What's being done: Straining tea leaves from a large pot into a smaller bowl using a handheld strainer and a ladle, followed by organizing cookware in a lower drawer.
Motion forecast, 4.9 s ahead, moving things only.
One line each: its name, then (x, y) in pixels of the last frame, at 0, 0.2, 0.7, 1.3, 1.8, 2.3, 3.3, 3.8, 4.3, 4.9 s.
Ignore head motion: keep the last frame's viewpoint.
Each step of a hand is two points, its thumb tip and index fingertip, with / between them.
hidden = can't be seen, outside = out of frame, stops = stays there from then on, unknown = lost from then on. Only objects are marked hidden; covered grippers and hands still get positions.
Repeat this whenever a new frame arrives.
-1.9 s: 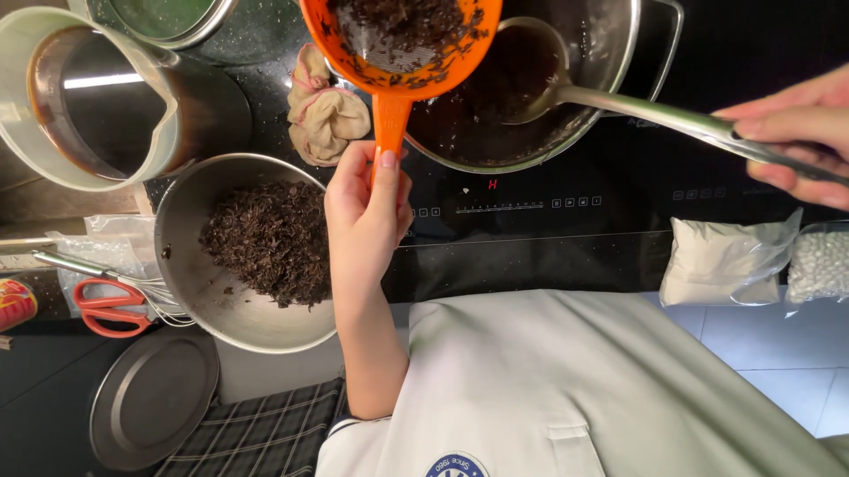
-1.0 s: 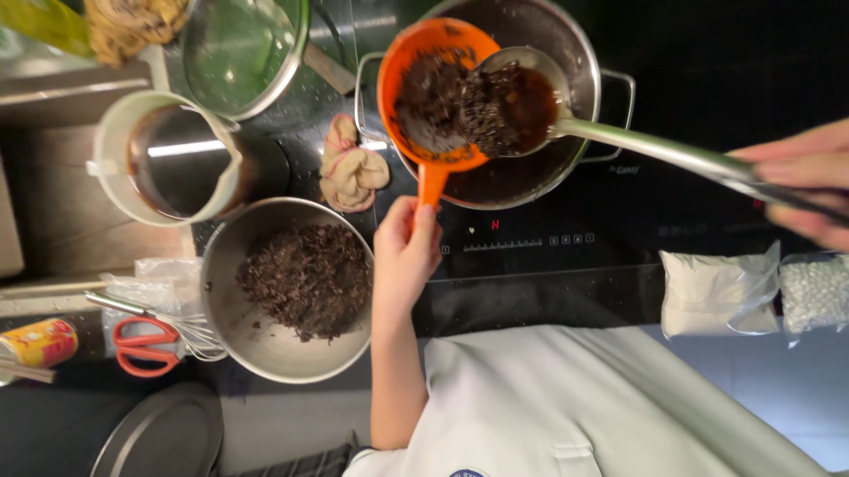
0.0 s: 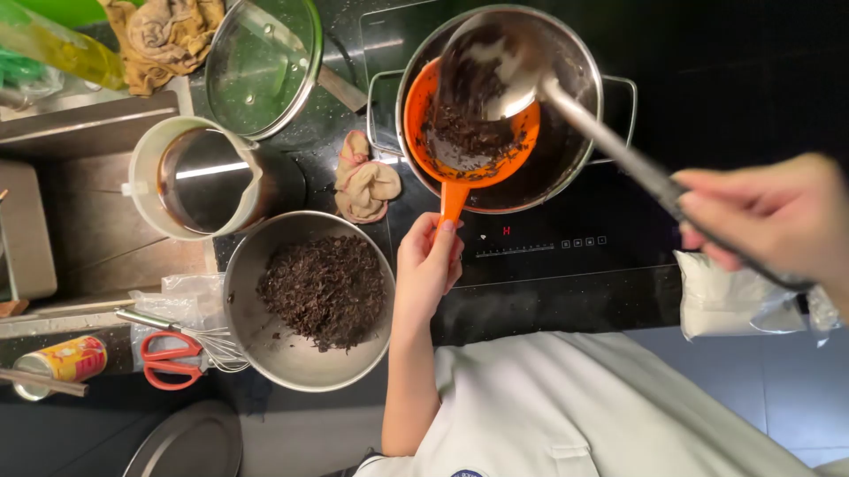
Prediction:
orange plastic strainer: (471, 125) (468, 123) (464, 111) (460, 115) (461, 117) (456, 117) (425, 110) (441, 111) (491, 125) (483, 129)
metal ladle: (590, 129) (623, 114) (613, 113) (563, 101) (618, 121) (585, 172) hidden hidden (633, 116) (574, 151)
left hand: (450, 220)/(460, 229) (447, 223)/(456, 231) (441, 222)/(452, 229) (439, 224)/(449, 231) (439, 224)/(450, 230) (436, 222)/(446, 229) (416, 209)/(427, 214) (429, 206)/(440, 214) (471, 221)/(481, 228) (466, 221)/(475, 228)
right hand: (693, 206)/(678, 180) (765, 173)/(724, 159) (683, 163)/(668, 141) (613, 112)/(589, 95) (676, 132)/(673, 120) (602, 172)/(606, 185) unknown

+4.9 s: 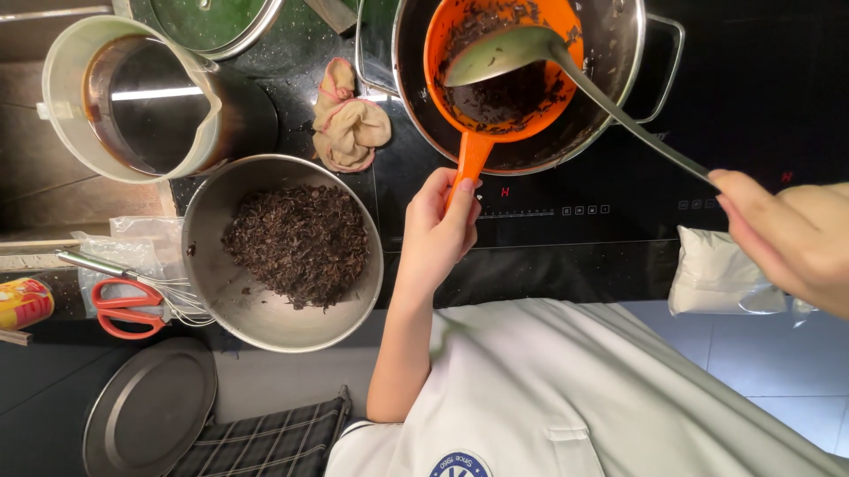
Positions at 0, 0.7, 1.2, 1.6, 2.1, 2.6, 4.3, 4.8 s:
orange plastic strainer: (501, 66) (493, 63) (484, 58) (478, 51) (485, 43) (478, 44) (432, 32) (463, 44)
metal ladle: (604, 103) (622, 90) (614, 83) (608, 77) (599, 69) (560, 114) hidden hidden
left hand: (470, 179)/(479, 188) (462, 178)/(473, 187) (451, 179)/(461, 187) (434, 182)/(447, 188) (430, 176)/(447, 174) (427, 175)/(443, 172) (407, 164)/(423, 161) (432, 174)/(443, 174)

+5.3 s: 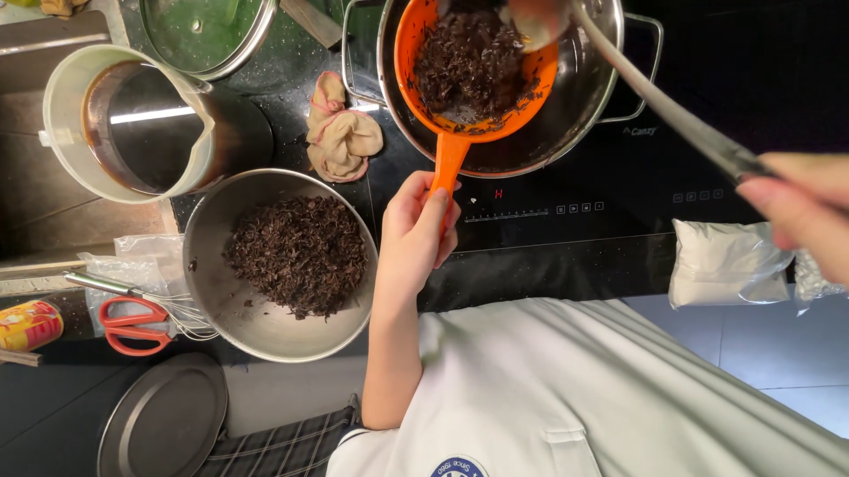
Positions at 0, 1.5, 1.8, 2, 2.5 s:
orange plastic strainer: (475, 66) (463, 51) (458, 46) (440, 46) (454, 52)
metal ladle: (634, 80) hidden (741, 9) (681, 69) (596, 74)
left hand: (444, 188)/(457, 191) (432, 182)/(447, 185) (426, 181)/(440, 181) (413, 180)/(426, 180) (418, 186)/(433, 183)

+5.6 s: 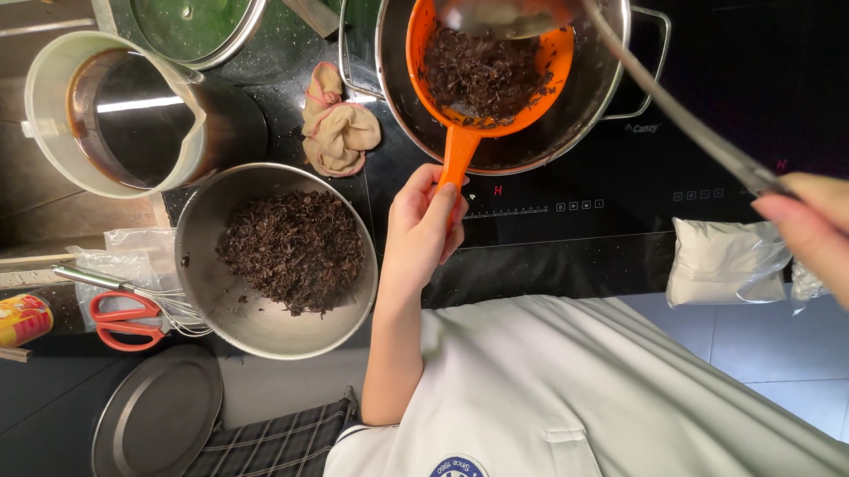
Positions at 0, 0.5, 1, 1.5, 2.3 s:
orange plastic strainer: (488, 64) (488, 59) (477, 52) (478, 53) (454, 54)
metal ladle: (647, 82) (659, 73) (669, 66) (600, 80) (570, 136)
left hand: (453, 183)/(465, 185) (449, 184)/(462, 184) (432, 186)/(447, 186) (433, 182)/(450, 181) (420, 186)/(434, 181)

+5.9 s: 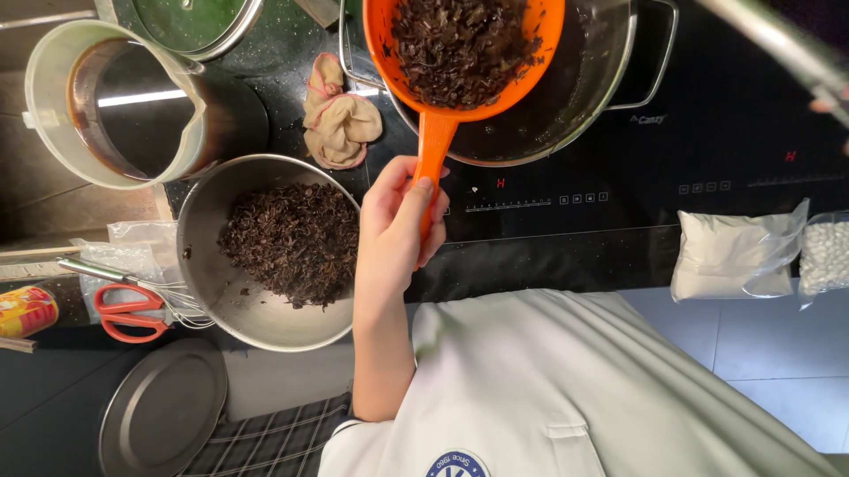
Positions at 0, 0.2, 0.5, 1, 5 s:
metal ladle: hidden (667, 66) (627, 66) (576, 79) (650, 53)

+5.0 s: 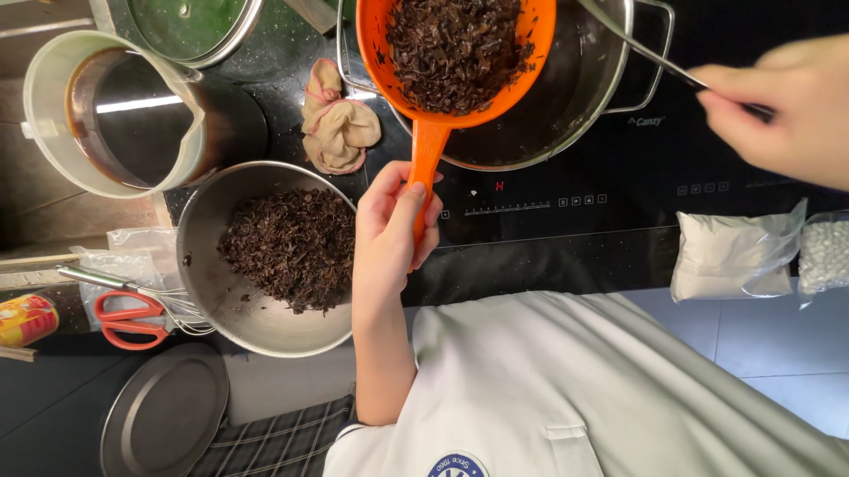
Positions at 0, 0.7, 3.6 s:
metal ladle: (647, 53) (649, 43) (648, 35)
left hand: (420, 182)/(434, 180) (422, 183)/(434, 180) (440, 178)/(453, 180)
right hand: (708, 92)/(689, 78) (743, 44)/(752, 52) (817, 135)/(806, 157)

